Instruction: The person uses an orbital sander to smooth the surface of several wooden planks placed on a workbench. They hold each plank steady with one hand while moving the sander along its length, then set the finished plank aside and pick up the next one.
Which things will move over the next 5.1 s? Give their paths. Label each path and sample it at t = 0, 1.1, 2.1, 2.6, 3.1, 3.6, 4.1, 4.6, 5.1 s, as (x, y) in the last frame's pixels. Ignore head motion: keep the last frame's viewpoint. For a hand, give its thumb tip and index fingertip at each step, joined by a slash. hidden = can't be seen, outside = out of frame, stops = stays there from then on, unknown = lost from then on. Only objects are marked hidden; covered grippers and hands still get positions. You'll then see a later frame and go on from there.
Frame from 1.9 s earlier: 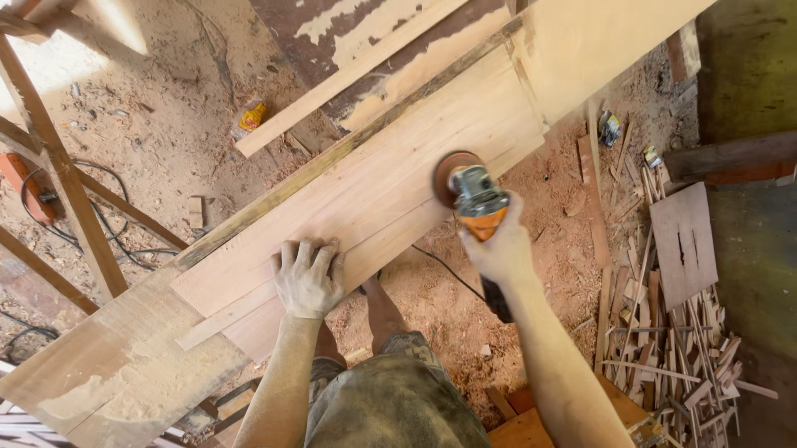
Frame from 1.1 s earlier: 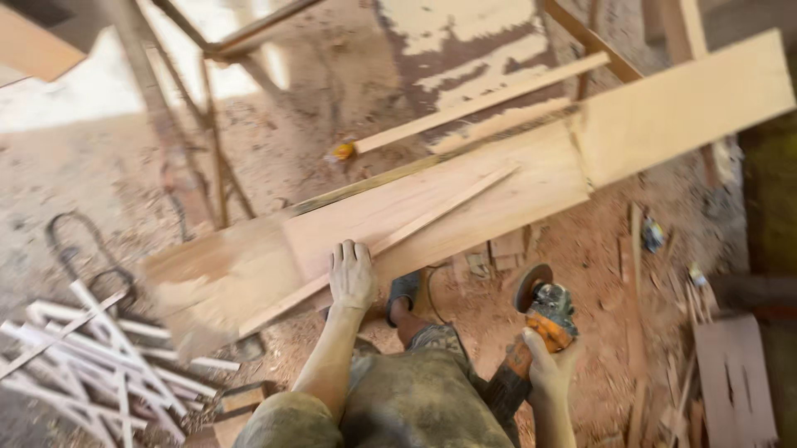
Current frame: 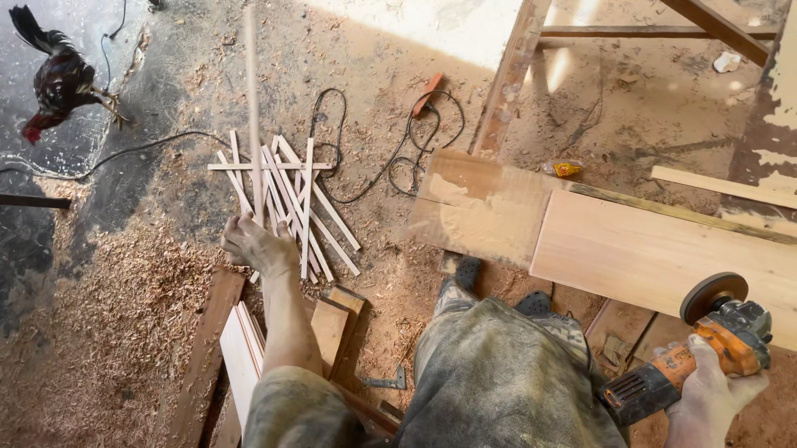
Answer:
orange and black disc sander: (700, 355) (790, 444) (693, 407) (643, 333) (768, 382) outside (702, 337) (789, 365) outside
thin wooden strip: (732, 188) (781, 219) (685, 310) (680, 295) (668, 299) (659, 295) (667, 298) (656, 297) (650, 293)
left hand: (281, 212)/(252, 209) (707, 188)/(717, 177) (602, 270)/(608, 256) (628, 273)/(635, 261) (617, 278)/(624, 265) (612, 277)/(615, 264) (609, 278)/(615, 264) (604, 279)/(609, 266) (600, 277)/(604, 265)
right hand: (695, 336)/(744, 346) (795, 436)/(793, 430) (677, 389)/(755, 402) (626, 330)/(683, 318) (747, 360)/outside outside (682, 332)/(739, 329) (766, 349)/outside outside

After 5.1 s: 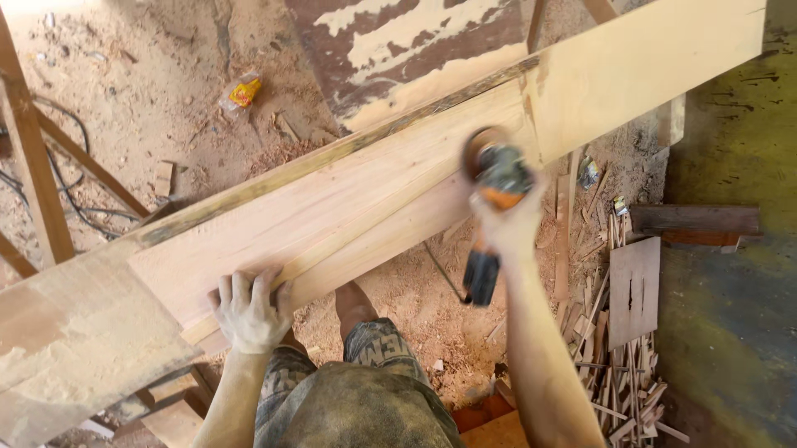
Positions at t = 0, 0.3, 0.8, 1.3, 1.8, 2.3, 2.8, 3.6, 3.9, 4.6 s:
orange and black disc sander: (497, 199) (455, 217) (568, 217) (447, 307) (352, 288) (503, 223) (490, 221) (464, 230) (526, 194) (491, 326)
thin wooden strip: (355, 231) (359, 229) (359, 225) (369, 220) (356, 232) (343, 236) (348, 236) (345, 235) (343, 231) (369, 219)
left hand: (288, 275)/(278, 263) (286, 278)/(275, 265) (286, 275)/(274, 262) (280, 269)/(269, 256) (275, 277)/(267, 263) (272, 278)/(267, 272) (272, 278)/(264, 273) (272, 279)/(266, 270) (270, 278)/(263, 271) (370, 211)/(373, 194)
right hand: (474, 191)/(530, 153) (442, 231)/(480, 183) (558, 198)/(615, 185) (429, 307)/(475, 279) (344, 304)/(375, 254) (484, 206)/(538, 181) (472, 214)/(524, 185) (443, 232)/(489, 192) (504, 179)/(560, 150) (483, 316)/(524, 300)

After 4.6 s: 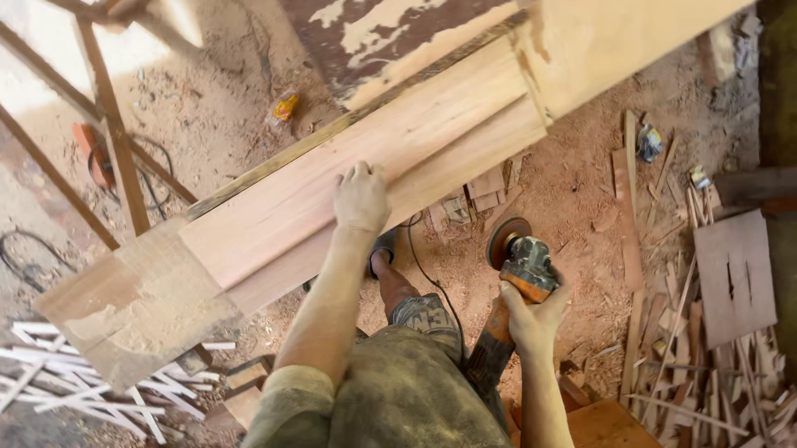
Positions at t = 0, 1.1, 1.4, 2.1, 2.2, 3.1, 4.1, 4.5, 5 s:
orange and black disc sander: (518, 292) (477, 289) (451, 292) (376, 259) (403, 246) (390, 243) (492, 239) (397, 251) (492, 193)
thin wooden strip: (380, 189) (348, 224) (342, 229) (342, 230) (344, 228) (349, 223) (339, 222) (340, 221) (338, 228)
left hand: (380, 181)/(382, 165) (346, 242)/(343, 240) (313, 241)/(312, 225) (313, 252)/(305, 238) (313, 254)/(305, 241) (310, 256)/(302, 250) (312, 247)/(304, 241) (316, 244)/(307, 230) (317, 245)/(310, 235)
right hand: (508, 282)/(553, 264) (460, 285)/(509, 263) (431, 292)/(484, 264) (371, 277)/(398, 231) (393, 264)/(425, 220) (380, 259)/(413, 217) (477, 234)/(528, 208) (383, 266)/(417, 221) (471, 191)/(518, 154)

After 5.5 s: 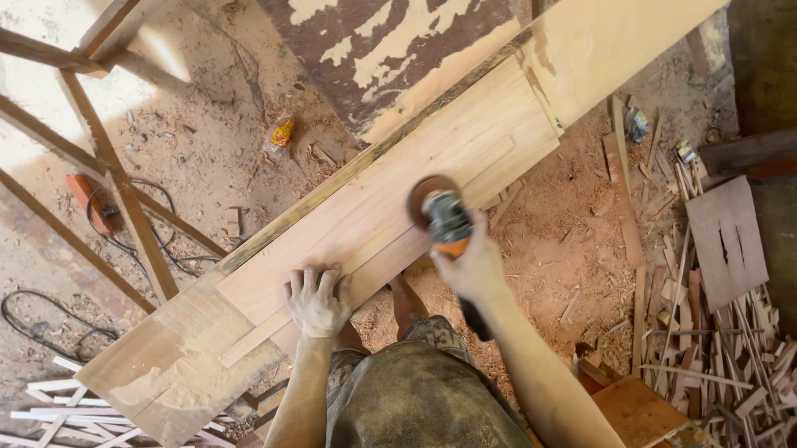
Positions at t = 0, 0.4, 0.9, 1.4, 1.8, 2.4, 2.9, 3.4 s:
orange and black disc sander: (450, 239) (517, 198) (537, 268) (463, 252) (469, 285) (594, 275) (573, 235) (538, 245)
thin wooden strip: (371, 251) (377, 245) (345, 270) outside outside stops
wide pale wooden plank: (389, 205) (389, 205) (389, 205) (389, 205) (389, 205) (390, 205) (406, 142) (366, 178)
left hand: (348, 276)/(339, 268) (348, 274)/(340, 267) (341, 274)/(322, 259) outside (289, 357)/(275, 341) (325, 307)/(302, 250) (246, 258)/(256, 226) (224, 281)/(197, 265)
right hand: (437, 253)/(471, 209) (494, 198)/(540, 155) (520, 260)/(575, 237) (434, 234)/(475, 204) (455, 278)/(498, 256) (595, 258)/(620, 251) (576, 222)/(608, 214) (526, 230)/(588, 215)

